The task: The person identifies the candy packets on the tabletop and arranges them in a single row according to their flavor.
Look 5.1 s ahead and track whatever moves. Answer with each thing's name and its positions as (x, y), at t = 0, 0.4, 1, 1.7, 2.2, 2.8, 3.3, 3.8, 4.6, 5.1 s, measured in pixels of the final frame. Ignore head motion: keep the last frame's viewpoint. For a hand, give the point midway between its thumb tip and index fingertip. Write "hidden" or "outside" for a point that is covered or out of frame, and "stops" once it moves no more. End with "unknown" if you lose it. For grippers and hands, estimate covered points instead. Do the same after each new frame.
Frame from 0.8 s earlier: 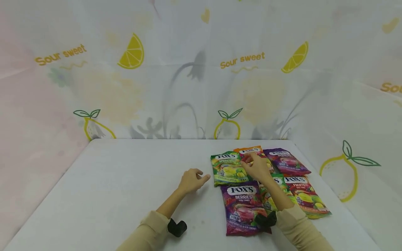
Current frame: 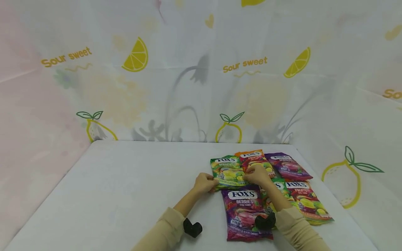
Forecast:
green Fox's candy packet: (229, 172) (226, 173) (210, 169) (184, 163) (166, 163) (144, 162) (127, 164) (115, 168) (112, 171) (111, 171)
left hand: (213, 182) (209, 181) (194, 177) (165, 169) (147, 169) (120, 169) (103, 170) (90, 173) (83, 175) (82, 177)
right hand: (242, 176) (235, 172) (221, 171) (193, 168) (176, 168) (152, 168) (135, 170) (120, 176) (114, 179) (114, 179)

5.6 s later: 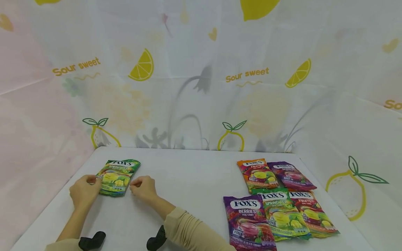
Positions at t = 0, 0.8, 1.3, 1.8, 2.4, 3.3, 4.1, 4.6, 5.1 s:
left hand: (91, 180) (128, 178) (146, 181) (160, 185) (177, 191) (206, 205) (236, 214) (248, 218) (259, 221)
right hand: (126, 188) (145, 186) (169, 180) (190, 182) (211, 186) (238, 202) (265, 212) (280, 219) (291, 224)

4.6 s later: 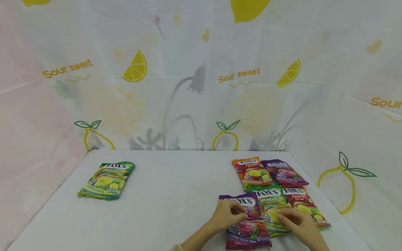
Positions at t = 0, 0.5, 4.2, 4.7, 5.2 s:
left hand: (244, 216) (255, 218) (263, 231) (263, 229) (254, 224)
right hand: (275, 215) (285, 220) unknown

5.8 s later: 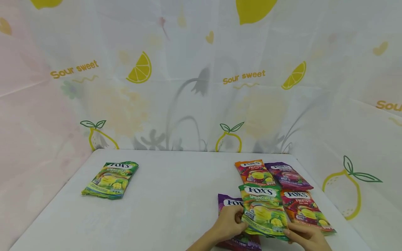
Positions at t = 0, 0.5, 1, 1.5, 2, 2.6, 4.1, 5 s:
green Fox's candy packet: (264, 211) (254, 208) (243, 205) (233, 200) (222, 196) (214, 193) (185, 180) (170, 175)
left hand: (245, 223) (236, 222) (224, 218) (214, 214) (204, 210) (196, 206) (167, 191) (150, 184)
right hand: (283, 229) (270, 227) (259, 222) (247, 216) (236, 212) (226, 208) (195, 194) (178, 189)

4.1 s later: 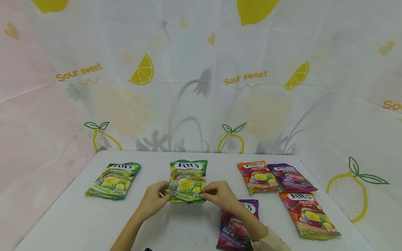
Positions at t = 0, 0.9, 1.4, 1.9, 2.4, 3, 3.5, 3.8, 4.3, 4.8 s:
green Fox's candy packet: (187, 181) (172, 176) (161, 176) (156, 178) (154, 178) (148, 178) (143, 177) stops
left hand: (169, 192) (152, 185) (142, 184) (136, 184) (133, 185) (127, 186) (121, 186) stops
right hand: (197, 195) (179, 190) (169, 189) (163, 189) (160, 189) (156, 188) (150, 187) (149, 185) (151, 187) (153, 190)

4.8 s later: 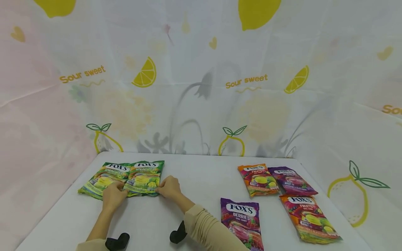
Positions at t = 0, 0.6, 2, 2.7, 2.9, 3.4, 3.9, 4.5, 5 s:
left hand: (121, 189) (121, 189) (118, 192) (142, 189) (152, 190) (171, 197) (181, 202) (189, 207) (196, 213)
right hand: (153, 192) (157, 193) (159, 194) (169, 188) (174, 187) (188, 190) (199, 194) (212, 199) (221, 205)

